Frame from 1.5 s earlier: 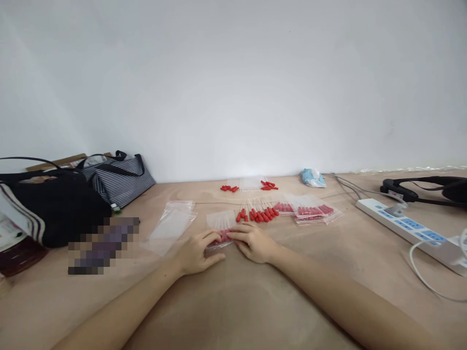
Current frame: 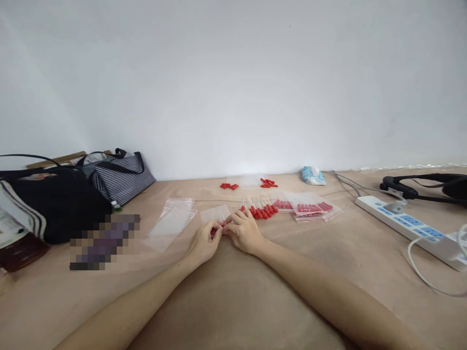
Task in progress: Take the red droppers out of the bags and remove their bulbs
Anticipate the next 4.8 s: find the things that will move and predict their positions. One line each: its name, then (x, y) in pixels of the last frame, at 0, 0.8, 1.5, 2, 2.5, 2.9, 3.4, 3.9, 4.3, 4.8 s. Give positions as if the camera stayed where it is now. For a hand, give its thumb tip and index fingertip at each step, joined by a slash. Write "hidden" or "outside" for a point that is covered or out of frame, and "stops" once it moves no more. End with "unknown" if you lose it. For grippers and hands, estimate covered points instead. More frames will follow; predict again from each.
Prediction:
clear zip bag: (217, 220) (234, 249) (232, 243) stops
bunch of red-bulb droppers: hidden (238, 242) (240, 240) (244, 239) (251, 231) (286, 202) (263, 209) (267, 208) hidden hidden
bunch of red-bulb droppers: hidden hidden hidden hidden hidden (242, 244) (242, 244) (241, 245) (242, 244) (248, 236)
left hand: (221, 227)/(221, 231) (227, 256)/(232, 239) (226, 244)/(231, 239) (229, 246)/(232, 237) (227, 244)/(230, 235) (226, 244)/(229, 236) (226, 244)/(229, 237) (226, 245)/(230, 235) (225, 243)/(229, 237) (225, 244)/(231, 226)
right hand: (226, 231)/(225, 233) (253, 243)/(251, 243) (245, 250)/(240, 241) (250, 250)/(244, 240) (253, 238)/(252, 228) (286, 204)/(286, 201) (258, 211)/(255, 203) (249, 245)/(246, 238) (248, 251)/(239, 242) (255, 243)/(245, 236)

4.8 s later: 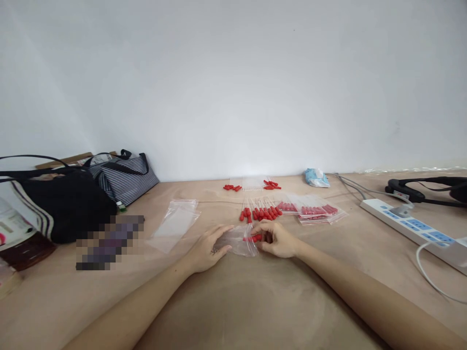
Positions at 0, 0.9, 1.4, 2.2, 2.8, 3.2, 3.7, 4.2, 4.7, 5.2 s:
clear zip bag: (236, 243) (240, 245) (237, 250) (179, 219) (178, 222) (178, 222) hidden hidden hidden hidden
clear zip bag: (312, 207) (312, 207) (312, 207) (312, 207) (312, 208) (286, 219) (225, 252) (228, 255) (229, 257) (231, 257)
bunch of red-bulb droppers: (252, 238) (260, 230) (267, 197) (259, 209) hidden hidden hidden hidden hidden hidden
left hand: (230, 246)/(236, 228) (232, 261)/(240, 237) (235, 237)/(232, 229) (172, 217)/(165, 210) (233, 241)/(234, 233) (227, 231)/(229, 227) (237, 254)/(242, 233) (243, 238)/(249, 247) stops
right hand: (259, 245)/(250, 238) (264, 234)/(261, 232) (264, 199)/(261, 194) (257, 206)/(258, 208) (313, 211)/(308, 212) (306, 201)/(308, 211) (255, 238)/(254, 235) (257, 253)/(248, 254) stops

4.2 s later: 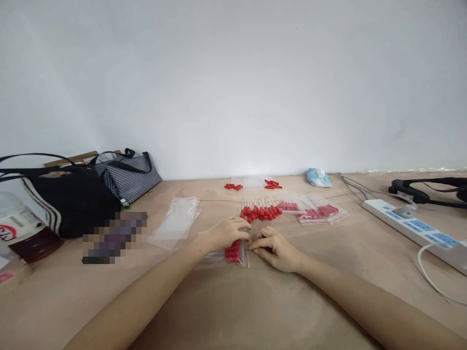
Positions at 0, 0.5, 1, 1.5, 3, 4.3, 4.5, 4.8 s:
clear zip bag: (227, 252) (228, 254) (230, 254) (232, 255) (235, 247) (239, 247) (235, 248) (235, 248)
bunch of red-bulb droppers: hidden hidden hidden hidden (247, 245) (279, 209) (261, 199) (235, 211)
left hand: (243, 236)/(248, 245) (246, 237)/(249, 246) (245, 236)/(250, 245) (249, 243)/(249, 250) (234, 254)/(240, 236) (235, 254)/(239, 238) (228, 220)/(228, 216) (231, 206)/(233, 205)
right hand: (256, 251)/(247, 251) (254, 249)/(249, 250) (253, 249)/(251, 250) (254, 249)/(251, 251) (252, 258)/(244, 237) (286, 207)/(287, 204) (258, 202)/(257, 196) (232, 215)/(227, 208)

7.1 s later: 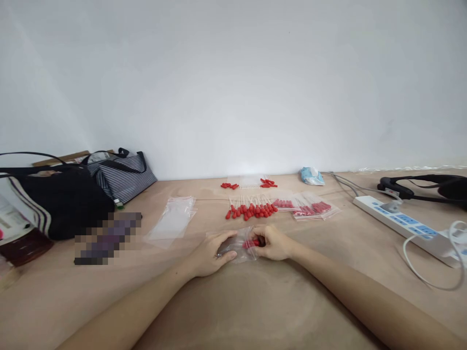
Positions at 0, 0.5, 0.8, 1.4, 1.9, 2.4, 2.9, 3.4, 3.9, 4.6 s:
clear zip bag: (235, 247) (238, 247) (233, 250) (233, 250) (233, 250) (234, 247) (229, 256) (174, 220) (171, 221) (161, 238)
clear zip bag: (283, 202) (283, 202) (283, 202) (283, 202) (283, 202) (283, 202) (283, 202) (286, 203) (300, 190) (245, 250)
pair of red-bulb droppers: (249, 243) (294, 203) (243, 222) (224, 209) (225, 212) (227, 213) (227, 213) (227, 213) (227, 213) hidden
left hand: (235, 254)/(239, 235) (236, 250)/(239, 240) (244, 221)/(250, 224) (231, 206)/(227, 206) (225, 208)/(224, 214) (228, 221)/(230, 217) (228, 244)/(226, 237) (163, 220)/(156, 218) (185, 224)/(183, 214) (238, 233)/(240, 224)
right hand: (252, 252)/(250, 249) (297, 205)/(299, 204) (246, 237)/(243, 235) (263, 241)/(260, 242) (258, 237)/(264, 243) (252, 242)/(257, 234) (257, 243)/(258, 245) (285, 210)/(281, 206) (307, 189)/(308, 188) (255, 229)/(259, 235)

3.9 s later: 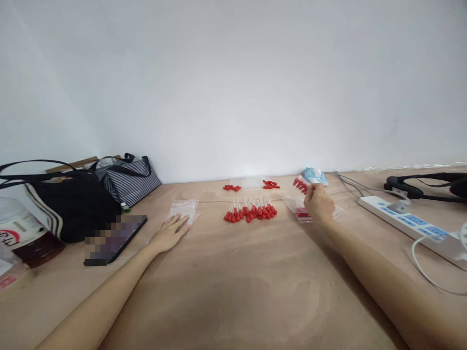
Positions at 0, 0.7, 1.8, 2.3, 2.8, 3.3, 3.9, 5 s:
clear zip bag: (175, 224) (165, 241) stops
clear zip bag: (302, 191) (247, 252) (236, 267) (234, 267) (234, 268) (234, 265) (240, 258) (238, 257)
left hand: (189, 226)/(187, 216) (241, 235)/(242, 225) (255, 245)/(259, 252) (248, 243)/(252, 254) (252, 247)/(255, 252) (243, 240)/(250, 249) (239, 272)/(242, 241) (239, 265)/(244, 240)
right hand: (310, 190)/(311, 189) (257, 231)/(262, 237) (256, 254)/(261, 238) (262, 256)/(262, 260) (263, 250)/(256, 255) (263, 257)/(267, 262) (257, 259)/(247, 252) (254, 261)/(252, 249)

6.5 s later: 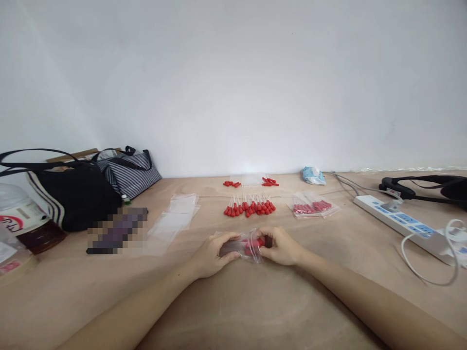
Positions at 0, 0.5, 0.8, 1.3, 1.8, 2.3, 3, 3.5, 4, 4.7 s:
bunch of red-bulb droppers: (256, 243) (257, 243) (262, 239) (279, 224) (269, 237) (294, 217) (280, 207) stops
pair of red-bulb droppers: hidden hidden hidden (249, 250) (248, 250) (250, 248) (249, 248) (250, 248) (255, 244) (285, 232)
left hand: (239, 254)/(241, 238) (237, 253)/(240, 237) (237, 253)/(240, 238) (236, 252)/(239, 237) (236, 252)/(240, 237) (236, 251)/(239, 238) (236, 252)/(239, 238) (236, 252)/(240, 237) (237, 252)/(241, 237) (239, 274)/(247, 252)
right hand: (259, 252)/(257, 249) (256, 250)/(254, 250) (261, 248)/(260, 245) (275, 231)/(274, 225) (263, 252)/(260, 238) (292, 220)/(289, 216) (279, 204)/(280, 199) (262, 237)/(261, 237) (257, 251)/(253, 250) (288, 238)/(288, 235)

